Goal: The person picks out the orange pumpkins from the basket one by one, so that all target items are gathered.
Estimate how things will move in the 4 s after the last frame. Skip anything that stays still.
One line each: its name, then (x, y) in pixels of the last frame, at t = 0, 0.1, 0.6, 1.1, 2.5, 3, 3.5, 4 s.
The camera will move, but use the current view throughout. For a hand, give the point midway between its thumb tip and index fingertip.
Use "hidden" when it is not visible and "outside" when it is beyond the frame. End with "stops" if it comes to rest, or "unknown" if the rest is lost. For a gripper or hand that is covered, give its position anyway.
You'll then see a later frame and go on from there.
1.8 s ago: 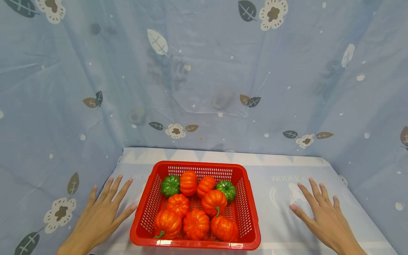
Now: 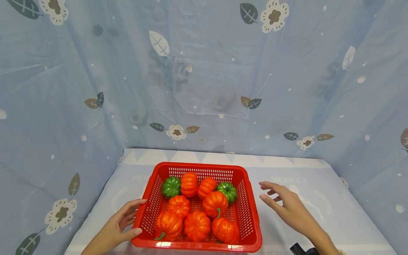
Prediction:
small orange pumpkin: (189, 184) (189, 184) (189, 184) (189, 184) (189, 185) (192, 181) (198, 174) (212, 167)
right hand: (257, 190) (255, 188) (235, 181) (208, 176) (183, 186) (187, 180) (193, 175) (207, 167)

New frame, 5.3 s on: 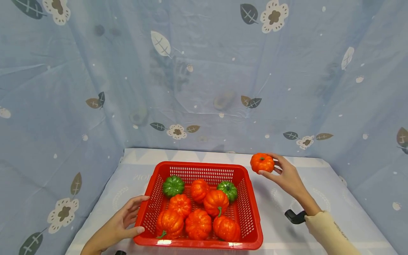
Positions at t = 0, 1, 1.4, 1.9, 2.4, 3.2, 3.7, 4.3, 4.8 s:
small orange pumpkin: (262, 163) (264, 173) stops
right hand: (262, 164) (264, 172) (265, 173) (267, 163) (248, 160) (209, 170) (191, 187) (202, 205) (212, 208)

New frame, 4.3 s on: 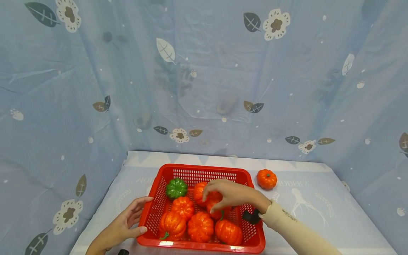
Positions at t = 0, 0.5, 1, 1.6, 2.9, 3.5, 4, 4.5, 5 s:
small orange pumpkin: (217, 205) (219, 206) (217, 204) (215, 195) (256, 174) (281, 173) (290, 177) (290, 181) (290, 181)
right hand: (205, 208) (215, 211) (214, 208) (212, 195) (255, 174) (281, 172) (291, 176) (291, 181) (290, 180)

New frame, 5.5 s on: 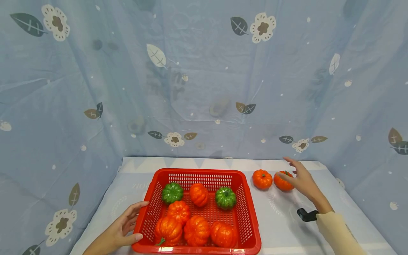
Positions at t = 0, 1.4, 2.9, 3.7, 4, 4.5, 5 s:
small orange pumpkin: (199, 195) (199, 195) (202, 193) (202, 195) (203, 189) (211, 183) (223, 180)
right hand: (279, 166) (209, 177) (195, 198) (194, 196) (197, 189) (205, 183) (217, 179)

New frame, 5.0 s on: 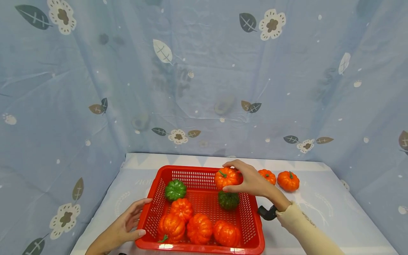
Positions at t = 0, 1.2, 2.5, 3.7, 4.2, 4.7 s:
small orange pumpkin: (227, 179) (271, 176) (316, 182) (312, 185) stops
right hand: (221, 178) (268, 173) (316, 179) (316, 177) (295, 161) (259, 159)

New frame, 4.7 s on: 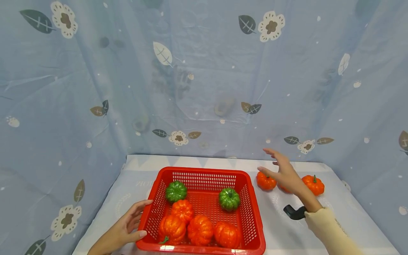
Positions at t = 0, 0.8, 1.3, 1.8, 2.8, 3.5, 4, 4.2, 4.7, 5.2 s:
small orange pumpkin: (172, 229) (172, 229) (172, 229) (172, 228) (173, 215) (187, 195) (205, 187) (213, 185) (233, 185) (252, 184)
right hand: (260, 160) (203, 180) (179, 208) (166, 229) (165, 218) (181, 197) (201, 188) (209, 185) (230, 184) (250, 183)

